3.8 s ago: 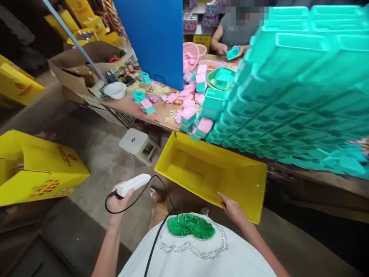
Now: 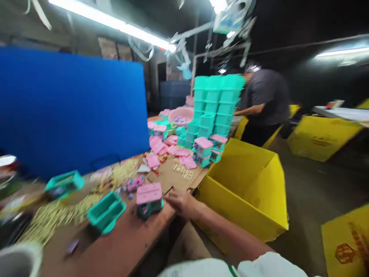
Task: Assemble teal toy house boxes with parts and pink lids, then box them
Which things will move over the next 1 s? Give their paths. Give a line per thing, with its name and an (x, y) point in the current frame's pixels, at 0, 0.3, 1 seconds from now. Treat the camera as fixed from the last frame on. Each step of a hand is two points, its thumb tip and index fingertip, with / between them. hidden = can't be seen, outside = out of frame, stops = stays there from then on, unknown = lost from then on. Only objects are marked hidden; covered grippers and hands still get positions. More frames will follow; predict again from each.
right hand: (169, 202)/(162, 199) (159, 195)/(156, 181) (151, 194)/(147, 188)

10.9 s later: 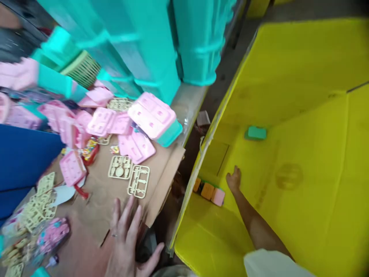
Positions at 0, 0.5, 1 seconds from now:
teal toy house with pink lid: (156, 120) (153, 116) (253, 154)
left hand: (153, 234)/(140, 210) (142, 246)/(119, 244) (144, 240)/(108, 226)
right hand: (234, 163)/(239, 152) (136, 141)/(141, 98) (257, 175)/(258, 149)

